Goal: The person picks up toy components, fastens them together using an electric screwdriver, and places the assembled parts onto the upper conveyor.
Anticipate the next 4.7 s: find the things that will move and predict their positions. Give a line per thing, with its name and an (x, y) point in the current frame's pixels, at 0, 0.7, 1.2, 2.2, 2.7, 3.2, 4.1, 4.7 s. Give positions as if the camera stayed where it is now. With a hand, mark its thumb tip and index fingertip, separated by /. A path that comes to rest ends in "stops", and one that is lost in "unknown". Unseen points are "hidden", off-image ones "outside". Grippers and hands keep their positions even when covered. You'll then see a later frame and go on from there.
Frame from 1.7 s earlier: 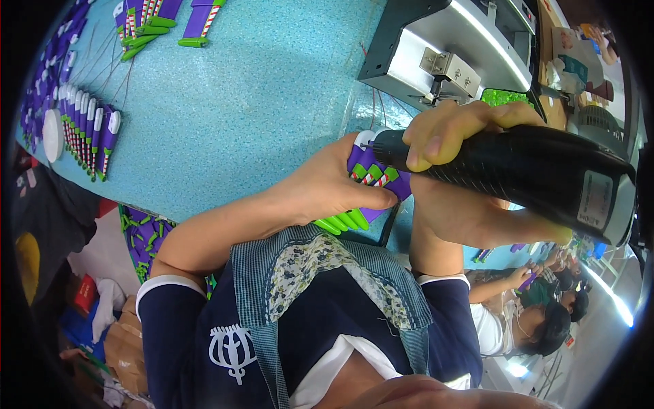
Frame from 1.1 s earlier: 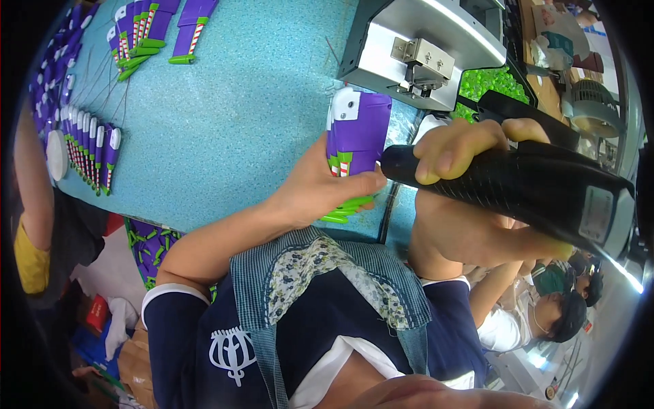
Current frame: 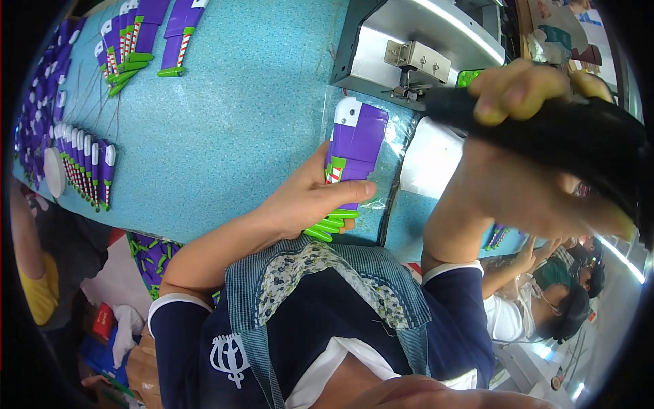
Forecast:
black electric screwdriver: (547, 133) (527, 147) (531, 145) (546, 114) (508, 148) (493, 134) (498, 143) (489, 138)
bunch of purple and green toy wings: (350, 164) (347, 164) (340, 158) (338, 154) (340, 152) (175, 41) hidden hidden
left hand: (377, 188)/(358, 163) (374, 186)/(362, 156) (373, 177)/(364, 156) (372, 173)/(364, 151) (372, 171)/(362, 151) (212, 50)/(212, 42) unknown
right hand: (608, 250)/(590, 71) (590, 245)/(528, 61) (598, 257)/(560, 72) (617, 221)/(567, 49) (572, 228)/(496, 74) (531, 190)/(472, 83) (523, 184)/(478, 104) (511, 186)/(460, 95)

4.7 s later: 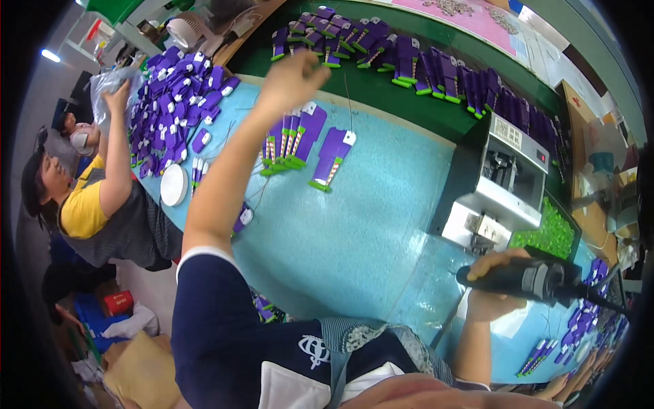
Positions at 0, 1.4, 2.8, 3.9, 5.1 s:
black electric screwdriver: (519, 278) (511, 272) (531, 300) (550, 269) (537, 275)
bunch of purple and green toy wings: (305, 138) (322, 135) (422, 300) (431, 298) (433, 300)
left hand: (328, 74)/(313, 60) (329, 144)/(299, 128) (433, 311)/(432, 281) (444, 310)/(444, 280) (445, 315)/(445, 283)
right hand: (525, 310)/(508, 247) (508, 304)/(495, 241) (558, 353)/(535, 262) (595, 324)/(571, 233) (582, 330)/(553, 236)

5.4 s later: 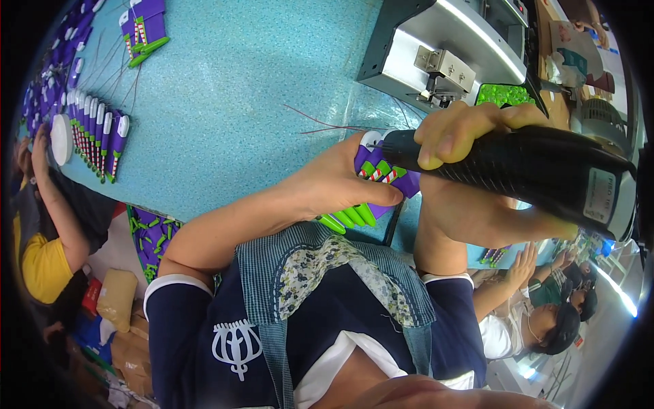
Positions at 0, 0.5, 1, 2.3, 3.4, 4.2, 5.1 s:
black electric screwdriver: (516, 166) (545, 210) (575, 147) (548, 174) (538, 165) (539, 174) (531, 181)
bunch of purple and green toy wings: (374, 182) (377, 168) (367, 159) (367, 160) (362, 155) (358, 150) (346, 145)
left hand: (401, 201)/(395, 159) (399, 190)/(389, 144) (392, 190)/(380, 158) (393, 191)/(380, 151) (393, 182)/(385, 158) (393, 177)/(387, 156) (380, 170)/(378, 148)
right hand: (571, 251)/(515, 94) (586, 309)/(607, 182) (610, 253)/(607, 105) (589, 274)/(578, 119) (583, 254)/(549, 100) (588, 266)/(565, 117) (581, 276)/(561, 97)

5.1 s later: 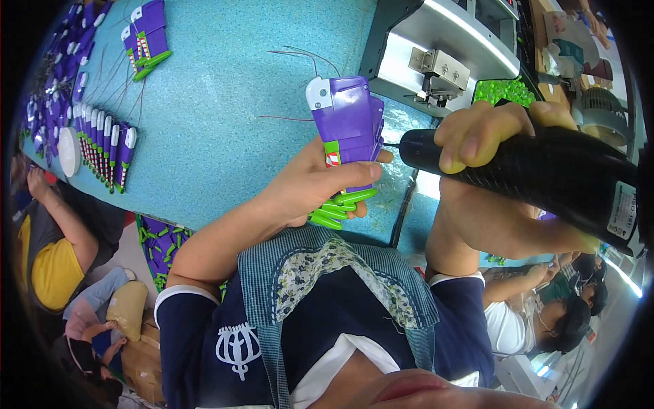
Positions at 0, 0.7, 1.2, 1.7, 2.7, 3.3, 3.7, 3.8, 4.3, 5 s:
black electric screwdriver: (526, 172) (518, 172) (497, 151) (507, 158) (483, 152) (439, 146) (442, 143) (458, 151) (501, 162) (490, 166)
bunch of purple and green toy wings: (347, 148) (349, 150) (228, 75) hidden hidden hidden hidden hidden hidden hidden
left hand: (381, 171)/(379, 151) (382, 177)/(375, 153) (260, 87)/(270, 76) unknown
right hand: (585, 265)/(549, 85) (578, 255)/(524, 96) (540, 206)/(489, 104) (536, 206)/(498, 114) (508, 136)/(465, 84) (501, 132)/(456, 85) (523, 154)/(482, 108) (538, 177)/(494, 126) (521, 201)/(492, 116) (500, 208)/(474, 120)

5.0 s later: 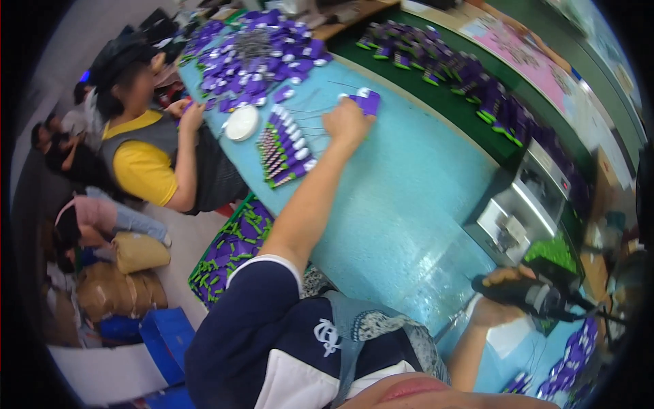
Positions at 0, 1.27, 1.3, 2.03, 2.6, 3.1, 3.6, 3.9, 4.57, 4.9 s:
black electric screwdriver: (523, 294) (525, 295) (523, 296) (568, 262) (538, 286) (567, 249) (533, 276) (539, 267) (527, 270) (530, 269)
bunch of purple and green toy wings: (357, 109) (401, 227) (403, 229) (441, 283) (445, 287) (451, 286) stops
left hand: (374, 119)/(348, 111) (400, 242)/(399, 218) (400, 245)/(398, 221) (456, 293)/(448, 281) (463, 299)/(462, 287) (467, 297)/(461, 283) (467, 300)/(466, 287) (468, 298)/(468, 284) (467, 304)/(468, 289) (466, 306)/(468, 287)
right hand: (521, 318)/(524, 266) (524, 319)/(525, 267) (524, 320)/(524, 267) (586, 309)/(573, 228) (557, 347)/(551, 249) (592, 315)/(582, 223) (560, 325)/(542, 239) (571, 313)/(549, 227) (557, 316)/(533, 233) (565, 316)/(540, 229)

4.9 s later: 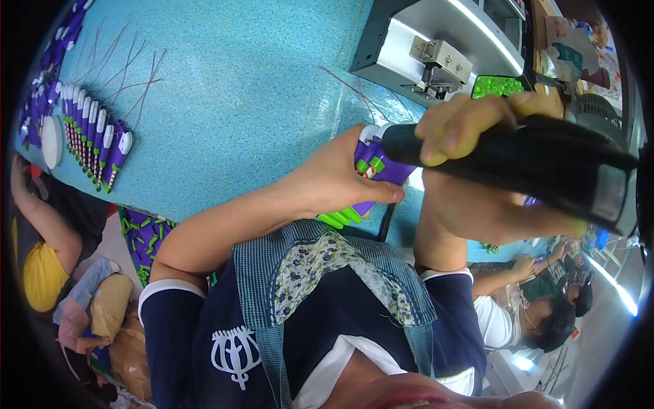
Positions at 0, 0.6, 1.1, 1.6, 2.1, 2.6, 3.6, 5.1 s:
black electric screwdriver: (516, 161) (553, 173) (562, 139) (538, 161) (557, 105) (530, 166) (501, 153) (493, 169)
bunch of purple and green toy wings: (372, 176) (358, 160) (361, 152) (359, 152) (358, 151) (359, 151) hidden hidden
left hand: (404, 194)/(393, 156) (387, 179)/(371, 143) (391, 177)/(375, 141) stops
right hand: (578, 246)/(532, 87) (594, 272)/(594, 123) (614, 237)/(602, 93) (587, 254)/(559, 94) (629, 179)/(595, 54) (583, 244)/(538, 91) (527, 201)/(487, 103) (499, 217)/(491, 111)

